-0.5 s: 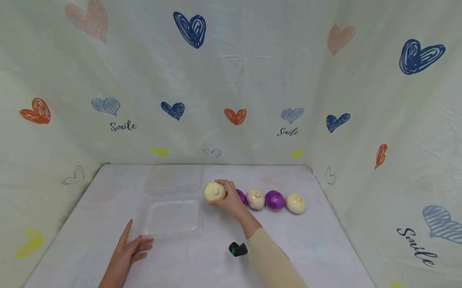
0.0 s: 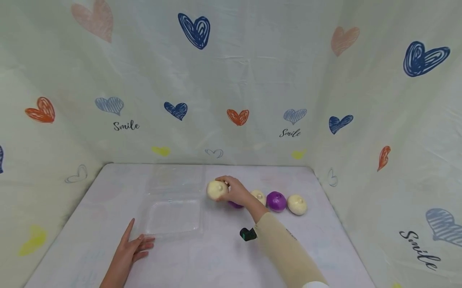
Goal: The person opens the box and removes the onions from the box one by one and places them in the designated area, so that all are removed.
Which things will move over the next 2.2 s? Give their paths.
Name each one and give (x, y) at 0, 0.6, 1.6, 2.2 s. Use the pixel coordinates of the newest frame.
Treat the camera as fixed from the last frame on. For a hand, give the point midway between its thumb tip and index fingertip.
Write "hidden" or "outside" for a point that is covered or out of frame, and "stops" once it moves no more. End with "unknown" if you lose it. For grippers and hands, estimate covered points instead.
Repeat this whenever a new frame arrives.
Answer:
white onion: (217, 190) (216, 194) (215, 200) (216, 200)
right hand: (213, 191) (211, 196) (211, 201) (213, 201)

